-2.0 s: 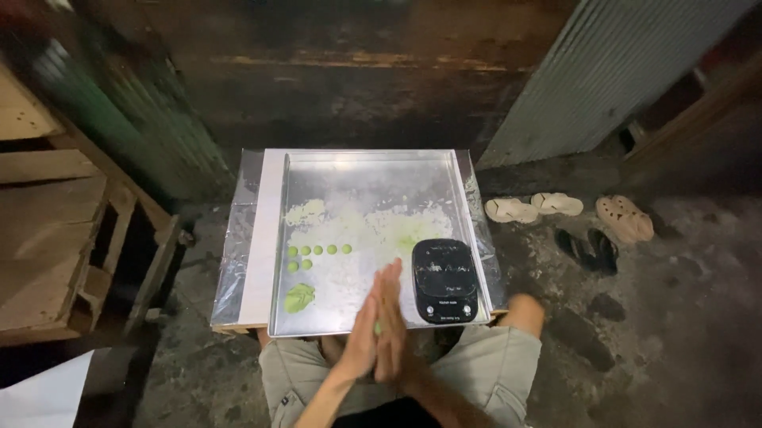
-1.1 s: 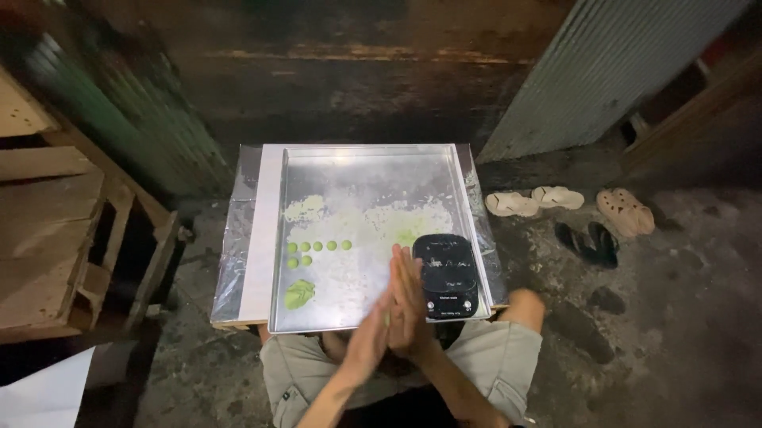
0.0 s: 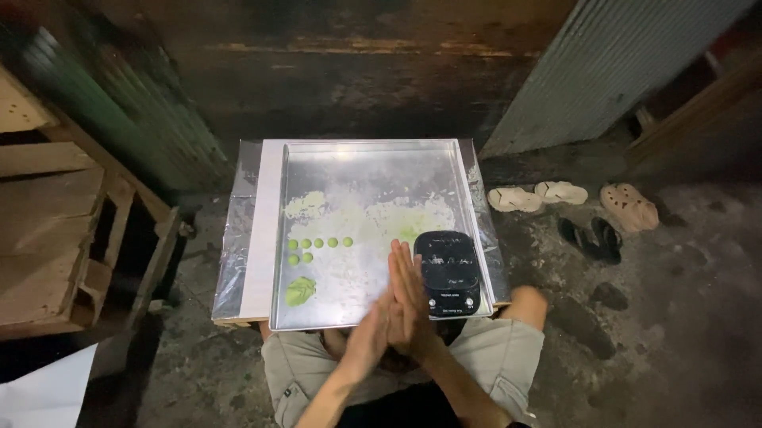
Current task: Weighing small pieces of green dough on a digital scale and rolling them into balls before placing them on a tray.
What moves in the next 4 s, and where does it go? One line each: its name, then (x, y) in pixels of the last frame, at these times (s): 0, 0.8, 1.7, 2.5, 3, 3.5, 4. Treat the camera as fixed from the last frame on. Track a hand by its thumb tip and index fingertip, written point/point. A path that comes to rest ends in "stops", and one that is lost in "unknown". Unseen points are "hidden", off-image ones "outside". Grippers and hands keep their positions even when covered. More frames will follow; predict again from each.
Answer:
left hand: (384, 306)/(412, 288) (368, 299)/(398, 268) (402, 326)/(396, 274) (375, 304)/(405, 281) (372, 306)/(384, 262) (375, 304)/(398, 280) (378, 301)/(408, 276)
right hand: (389, 302)/(389, 260) (389, 309)/(395, 266) (393, 304)/(394, 259) (392, 307)/(393, 265) (378, 327)/(371, 285) (399, 321)/(393, 270) (392, 320)/(389, 270)

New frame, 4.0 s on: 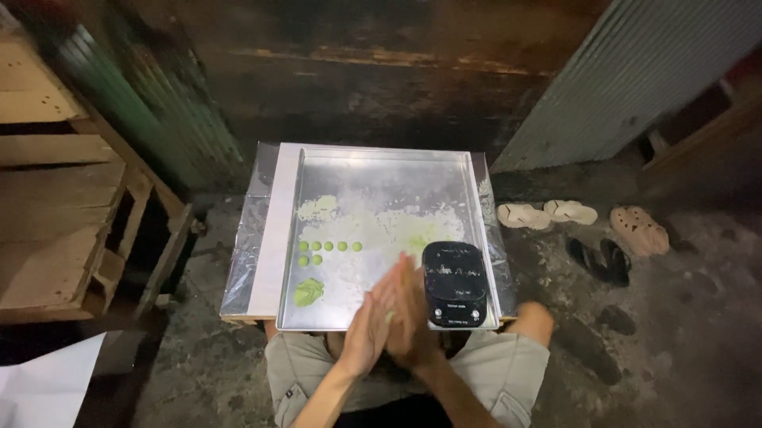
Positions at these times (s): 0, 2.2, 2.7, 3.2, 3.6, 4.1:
left hand: (384, 299)/(414, 276) (374, 301)/(403, 278) (385, 298)/(391, 263) (388, 301)/(410, 270) (383, 304)/(409, 284) (373, 295)/(396, 259)
right hand: (398, 317)/(397, 268) (396, 295)/(401, 257) (397, 298)/(398, 260) (396, 305)/(396, 261) (390, 307)/(395, 264) (384, 308)/(390, 266)

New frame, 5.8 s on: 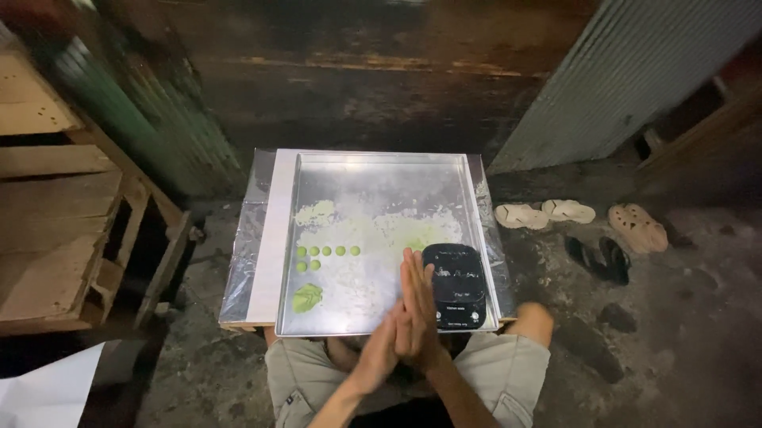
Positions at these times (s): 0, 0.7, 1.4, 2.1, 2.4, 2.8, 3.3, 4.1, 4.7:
left hand: (388, 316)/(416, 302) (365, 301)/(396, 271) (396, 334)/(398, 285) (400, 355)/(386, 281) (378, 308)/(393, 267) (387, 304)/(411, 276) (391, 311)/(420, 291) (388, 311)/(412, 287) (401, 325)/(416, 297)
right hand: (397, 312)/(400, 267) (396, 330)/(393, 279) (396, 317)/(400, 277) (397, 312)/(402, 270) (399, 313)/(403, 270) (398, 322)/(400, 278) (397, 312)/(399, 271) (403, 311)/(406, 269) (391, 321)/(397, 276)

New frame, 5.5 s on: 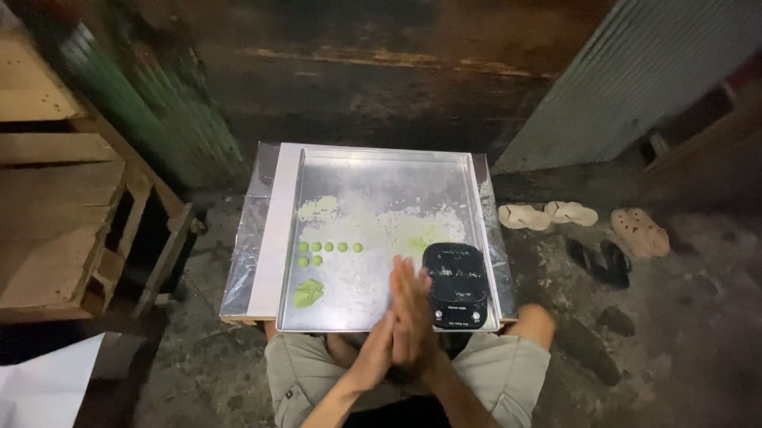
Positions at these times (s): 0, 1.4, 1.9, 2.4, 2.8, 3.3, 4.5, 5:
left hand: (378, 304)/(397, 275) (409, 329)/(402, 281) (381, 312)/(405, 289) (386, 305)/(399, 265) (392, 316)/(419, 292) (389, 316)/(414, 290) (373, 303)/(396, 270) (390, 347)/(403, 290)
right hand: (402, 327)/(391, 275) (398, 308)/(403, 272) (395, 329)/(395, 276) (397, 311)/(402, 272) (387, 332)/(385, 298) (399, 316)/(403, 274) (393, 311)/(401, 274) (391, 344)/(381, 295)

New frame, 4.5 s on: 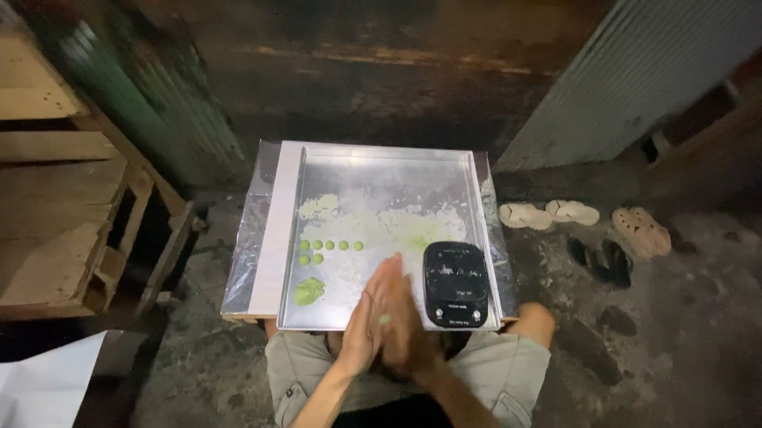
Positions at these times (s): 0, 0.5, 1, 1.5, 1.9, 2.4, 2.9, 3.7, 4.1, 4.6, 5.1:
left hand: (372, 297)/(396, 264) (390, 341)/(402, 285) (395, 311)/(413, 275) (380, 298)/(409, 269) (380, 297)/(406, 271) (402, 327)/(403, 281) (382, 301)/(413, 283) (386, 308)/(410, 282) (380, 301)/(409, 274) (383, 313)/(413, 267) (390, 311)/(407, 275)
right hand: (393, 305)/(400, 268) (391, 337)/(381, 289) (395, 314)/(398, 268) (396, 331)/(395, 281) (396, 370)/(390, 284) (400, 303)/(402, 259) (394, 311)/(396, 272) (402, 324)/(401, 280) (398, 312)/(398, 266) (399, 319)/(400, 273) (395, 325)/(392, 279)

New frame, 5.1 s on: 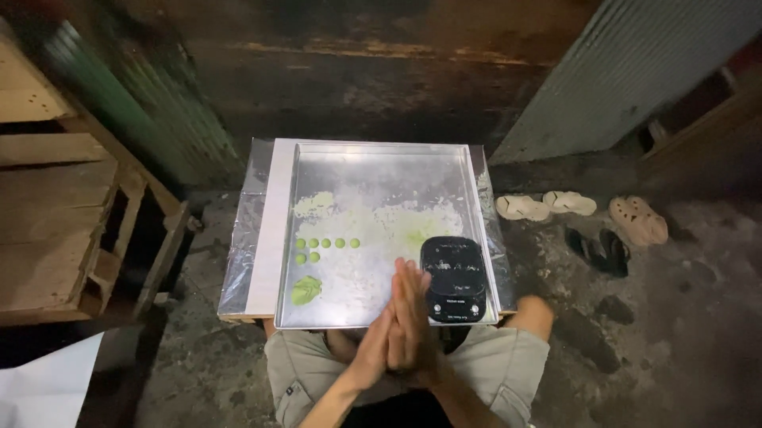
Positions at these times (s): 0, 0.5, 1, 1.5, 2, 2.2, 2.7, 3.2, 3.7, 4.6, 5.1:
left hand: (390, 311)/(407, 275) (370, 306)/(390, 278) (377, 311)/(396, 278) (388, 311)/(416, 291) (381, 312)/(393, 265) (387, 310)/(404, 274) (385, 313)/(391, 269) (397, 311)/(413, 278) (376, 305)/(398, 269) (396, 336)/(404, 276) (378, 307)/(402, 279)
right hand: (395, 325)/(392, 279) (385, 327)/(384, 279) (397, 347)/(379, 295) (400, 317)/(399, 270) (393, 356)/(386, 300) (397, 320)/(395, 276) (403, 320)/(401, 273) (406, 341)/(403, 278) (396, 321)/(398, 277) (399, 311)/(401, 267) (391, 334)/(390, 279)

